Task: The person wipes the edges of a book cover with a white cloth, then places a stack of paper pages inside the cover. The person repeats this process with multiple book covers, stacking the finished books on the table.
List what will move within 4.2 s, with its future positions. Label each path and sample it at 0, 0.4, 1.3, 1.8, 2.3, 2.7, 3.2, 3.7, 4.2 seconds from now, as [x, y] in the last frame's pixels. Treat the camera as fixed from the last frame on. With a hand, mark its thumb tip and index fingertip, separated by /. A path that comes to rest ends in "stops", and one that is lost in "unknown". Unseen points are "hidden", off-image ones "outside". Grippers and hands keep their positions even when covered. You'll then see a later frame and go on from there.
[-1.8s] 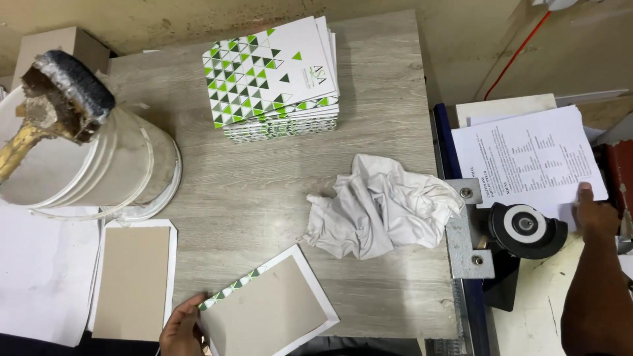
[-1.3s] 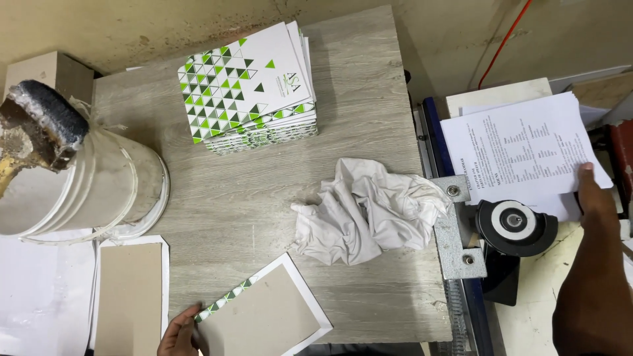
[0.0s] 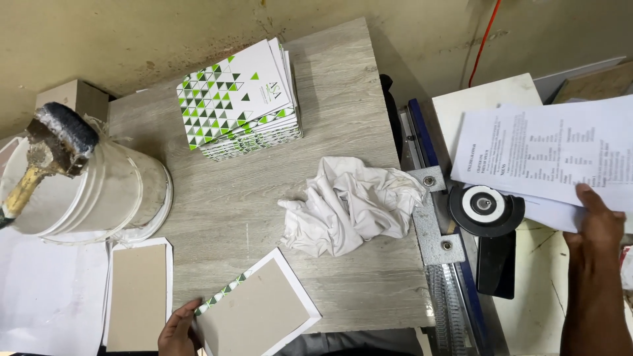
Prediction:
book cover board with green triangle-patterned edges: [255, 310] [255, 307] hidden hidden outside outside [172, 355] [197, 336] outside
stack of printed paper pages: [549, 158] outside [76, 323] [77, 355] [46, 354] hidden hidden hidden hidden
crumpled white cloth: [348, 206] [348, 206] [348, 206] [348, 206] [348, 206] [348, 206] [348, 206] [320, 241] [245, 267]
left hand: [191, 313]/[197, 303] [189, 306]/[197, 296] outside outside outside outside outside [206, 348]/outside outside
right hand: [578, 185]/[591, 187] outside [226, 299]/[241, 228] outside/[85, 317] outside [158, 271]/[165, 259] [295, 265]/[291, 257] [296, 346]/[296, 353] [211, 298]/[219, 292]

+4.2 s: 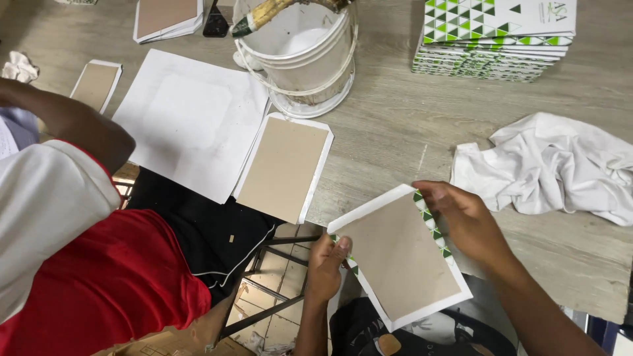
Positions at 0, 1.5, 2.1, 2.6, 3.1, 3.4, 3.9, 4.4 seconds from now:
book cover board with green triangle-patterned edges: [400, 256] [397, 291] [398, 287] [395, 285] [395, 290] [396, 287] [397, 284] [396, 251]
left hand: [344, 239]/[348, 248] [352, 244]/[358, 240] [357, 241]/[369, 229] [354, 239]/[364, 237] [357, 238]/[361, 251] [356, 232]/[353, 257] [354, 239]/[361, 240] [357, 201]/[380, 195]
right hand: [437, 188]/[416, 191] [439, 243]/[436, 257] [437, 240]/[450, 268] [434, 240]/[449, 268] [434, 243]/[452, 274] [438, 243]/[455, 274] [438, 243]/[453, 269] [441, 204]/[433, 197]

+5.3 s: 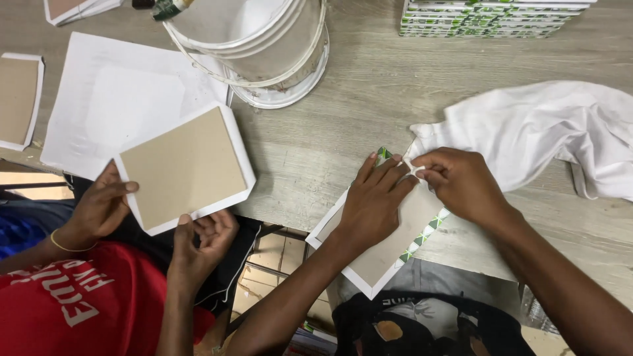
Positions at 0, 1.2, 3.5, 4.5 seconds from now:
book cover board with green triangle-patterned edges: [381, 222] [374, 220] [393, 225] [407, 229]
crumpled white cloth: [534, 133] [503, 133] [440, 157] [566, 139]
left hand: [392, 193]/[413, 178] [376, 191]/[382, 178] [391, 177]/[394, 157] [399, 159]/[396, 152]
right hand: [426, 174]/[421, 165] [412, 177]/[410, 181] [437, 183]/[440, 178] [462, 154]/[459, 153]

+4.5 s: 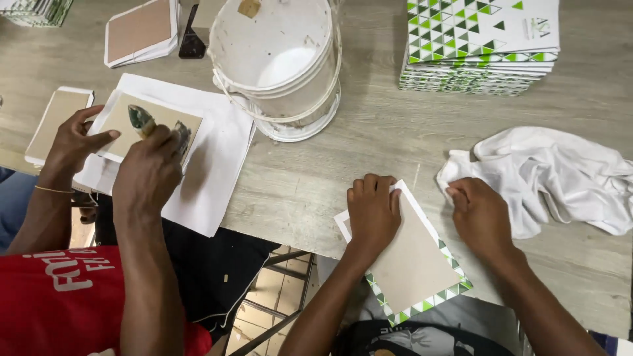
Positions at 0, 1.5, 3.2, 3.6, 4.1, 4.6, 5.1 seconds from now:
book cover board with green triangle-patterned edges: [404, 254] [458, 309] [402, 236] [368, 230] [369, 232] [375, 232] [375, 232]
left hand: [396, 190]/[393, 184] [384, 237]/[373, 272] [355, 246]/[366, 234] [306, 218]/[323, 235] [310, 223]/[321, 236] [314, 223]/[322, 244] [317, 224]/[325, 247]
right hand: [451, 188]/[449, 187] [552, 256]/[551, 305] outside outside outside outside outside/[631, 309]

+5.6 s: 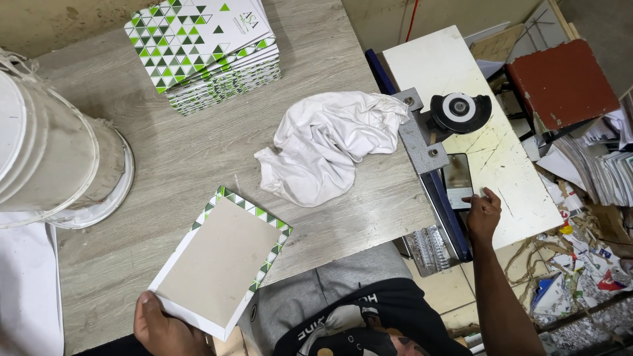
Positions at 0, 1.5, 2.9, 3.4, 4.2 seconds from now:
book cover board with green triangle-patterned edges: [220, 261] [219, 262] [193, 300] [267, 274] [242, 269]
left hand: [147, 295]/[165, 315] [145, 295]/[166, 306] [104, 331]/[134, 316] [178, 316]/[202, 292] [176, 303]/[196, 302]
right hand: [477, 196]/[465, 197] [485, 197]/[473, 197] [505, 201]/[498, 199] [334, 279]/[320, 225] [311, 239]/[282, 238]

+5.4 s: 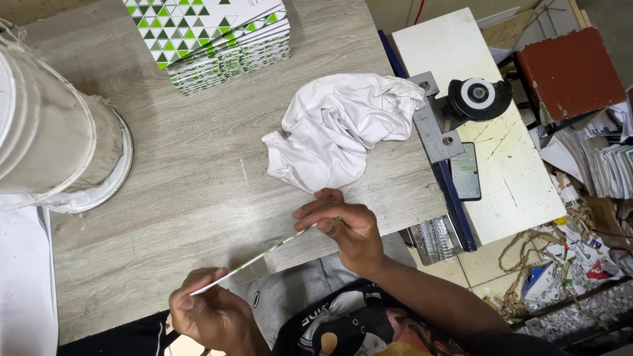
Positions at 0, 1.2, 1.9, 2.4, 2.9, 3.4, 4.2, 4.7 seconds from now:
book cover board with green triangle-patterned edges: [262, 256] [286, 282] [286, 326] [298, 336] [294, 332] [285, 340] [290, 327] [240, 322]
left hand: [181, 304]/[206, 286] [213, 307]/[217, 297] [243, 340]/[228, 310] [278, 354]/[279, 342] [82, 345]/[89, 338] [273, 327]/[278, 341] [242, 336]/[265, 312] unknown
right hand: [318, 224]/[301, 228] [338, 235]/[358, 251] [318, 312]/[338, 301] [324, 314]/[319, 315] [316, 320]/[336, 315] [317, 321]/[334, 319] [327, 288]/[320, 297] [291, 298]/[302, 310]

